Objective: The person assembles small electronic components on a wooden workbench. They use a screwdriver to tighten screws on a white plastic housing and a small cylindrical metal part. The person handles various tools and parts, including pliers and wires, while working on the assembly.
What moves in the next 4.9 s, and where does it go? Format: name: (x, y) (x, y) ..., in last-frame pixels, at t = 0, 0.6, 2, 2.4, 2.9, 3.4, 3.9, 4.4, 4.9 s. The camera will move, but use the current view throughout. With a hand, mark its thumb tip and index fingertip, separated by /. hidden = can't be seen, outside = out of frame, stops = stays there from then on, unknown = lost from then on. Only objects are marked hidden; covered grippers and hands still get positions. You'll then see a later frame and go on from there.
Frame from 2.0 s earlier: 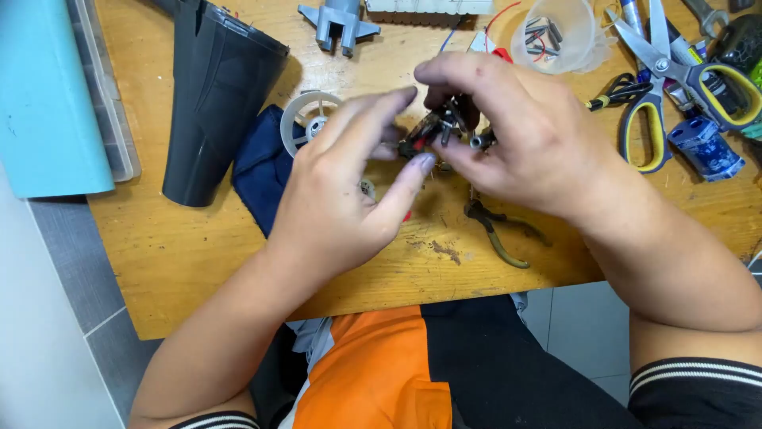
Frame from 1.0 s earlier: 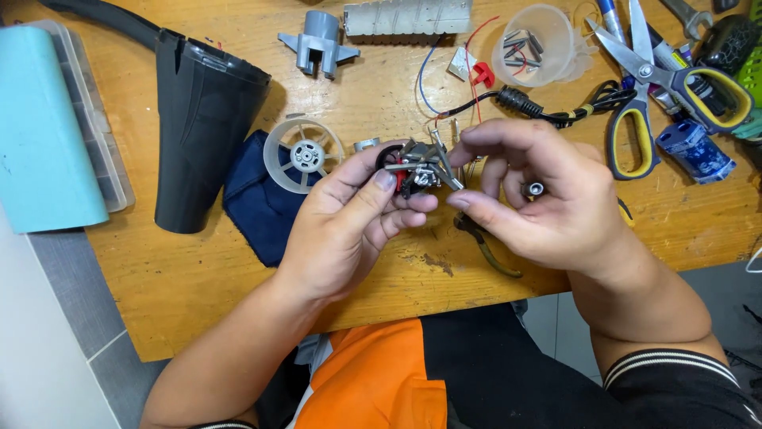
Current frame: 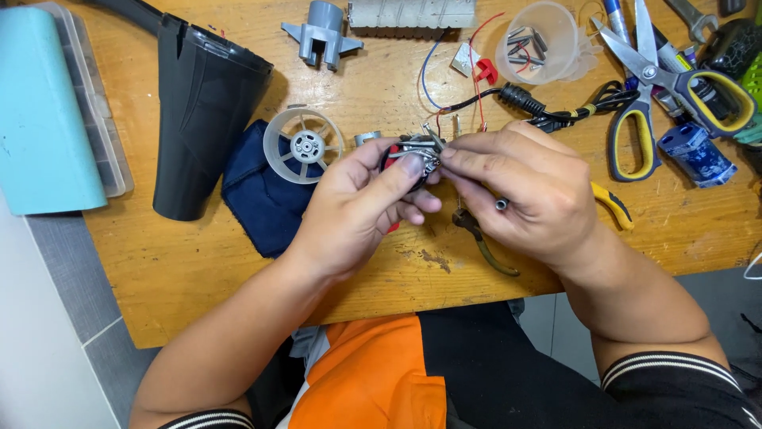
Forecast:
black spoked wheel with cluster of metal bits: (413, 155) (433, 127) (413, 74) (406, 69) (398, 70) (382, 77) (380, 78) (380, 76) hidden
gray precision screwdriver: (501, 205) (539, 146) (617, 89) (576, 98) (555, 105) (476, 71) (455, 62) (431, 78) (434, 73)
flat red plastic piece: (391, 156) (404, 132) hidden (333, 117) stops
small metal screwdriver bit: hidden (461, 127) hidden (501, 92) (478, 104) (412, 87) hidden hidden hidden
left hand: (414, 166)/(426, 156) (460, 143)/(448, 121) (426, 112)/(424, 67) (356, 101)/(379, 65) (355, 89)/(380, 44) (371, 104)/(386, 43) (353, 102)/(386, 47) (379, 107)/(392, 34) (378, 87)/(383, 68)
right hand: (448, 171)/(446, 158) (476, 127)/(471, 122) (585, 50)/(556, 83) (534, 68)/(519, 96) (503, 79)/(496, 105) (424, 71)/(419, 75) (407, 65)/(403, 68) (396, 79)/(393, 76) (399, 76)/(402, 75)

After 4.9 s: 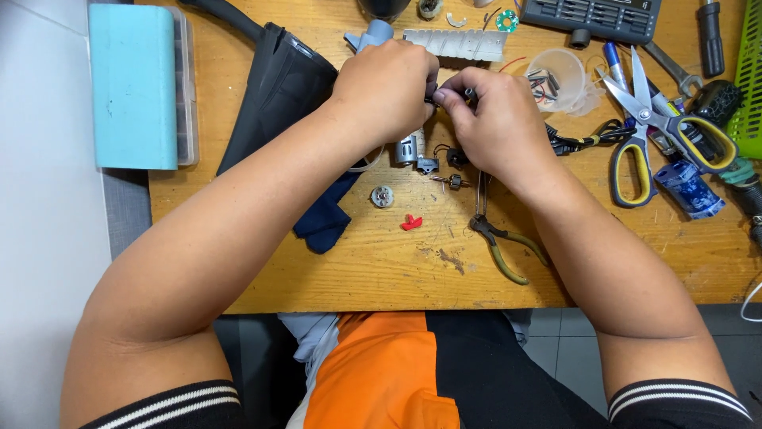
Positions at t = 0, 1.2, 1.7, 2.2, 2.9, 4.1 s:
gray precision screwdriver: (469, 94) (570, 175) (483, 252) (464, 261) (460, 246) (449, 234)
small metal screwdriver bit: hidden (502, 164) (434, 239) (449, 268) hidden hidden
left hand: (420, 104)/(424, 90) (479, 188)/(476, 141) (429, 243)/(427, 239) (442, 274)/(442, 269) (440, 255)/(451, 252) (431, 233)/(438, 233)
right hand: (440, 94)/(442, 94) (519, 151)/(509, 162) (463, 256)/(481, 177) (458, 270)/(461, 169) (466, 255)/(444, 162) (448, 246)/(413, 172)

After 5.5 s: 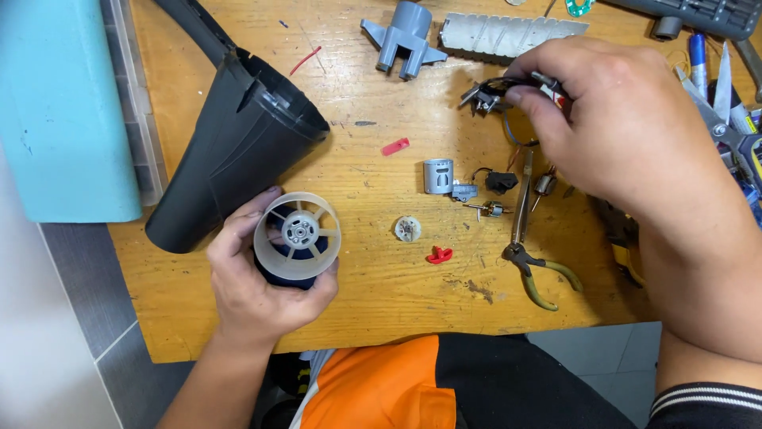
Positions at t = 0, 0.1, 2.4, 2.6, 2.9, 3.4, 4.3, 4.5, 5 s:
black spoked wheel with cluster of metal bits: (495, 94) (493, 95) (451, 133) stops
gray precision screwdriver: (548, 83) (543, 86) hidden hidden (612, 199) (612, 277) (587, 260) (588, 267) (619, 204)
translucent white cylindrical motor housing: (298, 236) (291, 238) (316, 206) (309, 203) stops
round beige motor end cap: hidden hidden hidden hidden (559, 180) (546, 253) (513, 241) (518, 243) (545, 194)
left hand: (333, 259)/(254, 218) (329, 258)/(246, 223) (345, 227)/(273, 185) (344, 221)/(260, 181) (322, 267)/(239, 229) (511, 251)/(534, 211) (513, 251)/(507, 220) (517, 255)/(511, 222) (532, 282)/(523, 249)

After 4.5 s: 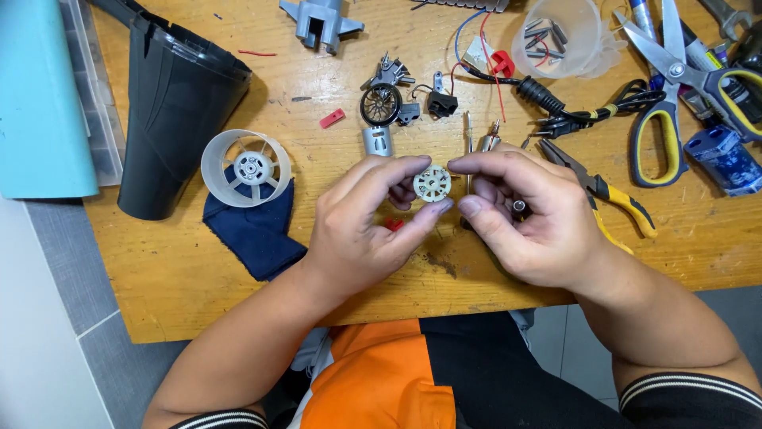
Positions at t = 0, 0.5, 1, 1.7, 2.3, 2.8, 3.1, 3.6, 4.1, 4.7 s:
gray precision screwdriver: (519, 209) (543, 139) (576, 153) (638, 178) (543, 224) (534, 220) (524, 232) (535, 225) (544, 201) (530, 170)
translucent white cylindrical motor housing: (248, 168) (248, 168) (245, 163) (405, 158) (419, 184) (418, 187) (418, 188) (422, 194) (420, 208) (413, 197)
round beige motor end cap: (432, 182) (464, 136) (432, 23) stops
small metal screwdriver bit: hidden hidden hidden (504, 89) (431, 180) (426, 178) (423, 181) (429, 188) (431, 199) (426, 187)
left hand: (444, 201)/(426, 164) (448, 220)/(418, 176) (295, 193)/(182, 147) (424, 193)/(391, 120) (435, 212)/(412, 145) (435, 214)/(415, 147) (438, 215)/(419, 152) (443, 229)/(416, 157) (442, 256)/(416, 168) (435, 244)/(412, 158)
right hand: (464, 199)/(454, 166) (473, 142)/(472, 129) unknown

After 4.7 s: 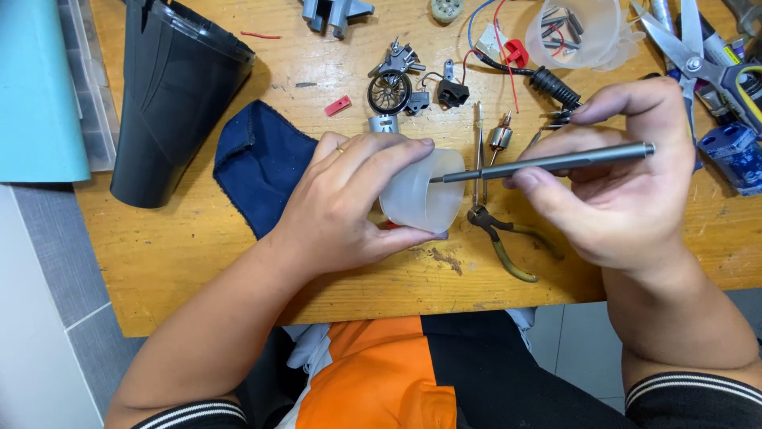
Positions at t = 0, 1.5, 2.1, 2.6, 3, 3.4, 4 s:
gray precision screwdriver: (545, 163) (493, 166) (479, 171) (476, 188) (492, 177) (497, 172) (490, 163)
translucent white cylindrical motor housing: (421, 189) (405, 164) (407, 160) (411, 170) (428, 163) (434, 165) (420, 145)
small metal screwdriver bit: (436, 180) hidden (430, 164) (429, 178) hidden hidden hidden
left hand: (443, 239)/(422, 148) (426, 226)/(393, 112) (409, 217)/(388, 108) (403, 212)/(394, 142) (391, 183)/(402, 134) (400, 183)/(406, 141) (385, 150)/(394, 122)
right hand: (523, 174)/(587, 127) (513, 171)/(514, 152) (492, 181)/(514, 168) (495, 191)/(509, 174) (513, 179)/(518, 171) (515, 174)/(525, 163) (510, 174)/(514, 144)

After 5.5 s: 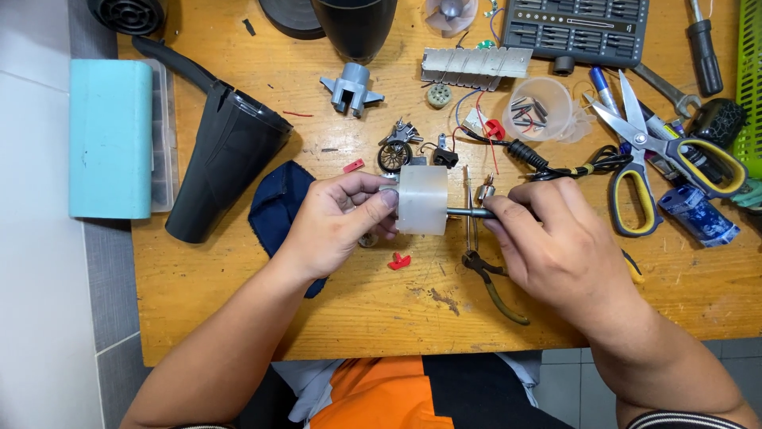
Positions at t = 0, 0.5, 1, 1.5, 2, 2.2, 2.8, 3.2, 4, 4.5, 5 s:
gray precision screwdriver: (475, 213) (476, 218) (477, 218) (471, 216) (462, 229) (465, 225) (479, 227) (481, 225) (488, 218) (488, 216) (448, 134)
translucent white cylindrical motor housing: (421, 199) (422, 202) (416, 201) (401, 200) (410, 211) (411, 212) (445, 227) (446, 229) (449, 230) (452, 233) (311, 122)
small metal screwdriver bit: hidden hidden (439, 213) (432, 210) (420, 224) (424, 218) (459, 205) (465, 196) (477, 181) (479, 171) (405, 104)
left hand: (391, 200)/(399, 189) (392, 199)/(401, 193) (382, 193)/(400, 185) (365, 181)/(390, 184) (374, 193)/(395, 184) (375, 193)/(395, 184) (411, 228)/(422, 207) (414, 230)/(422, 208) (417, 236)/(421, 209) (418, 239)/(422, 211) (272, 142)/(300, 126)
right hand: (493, 216)/(495, 200) (489, 220)/(491, 206) (494, 217)/(497, 208) (496, 217)/(496, 204) (480, 230)/(479, 213) (484, 229)/(484, 214) (437, 237)/(452, 247) (438, 236)/(440, 241) (443, 240)/(441, 234) (440, 240)/(440, 233) (436, 152)/(437, 146)

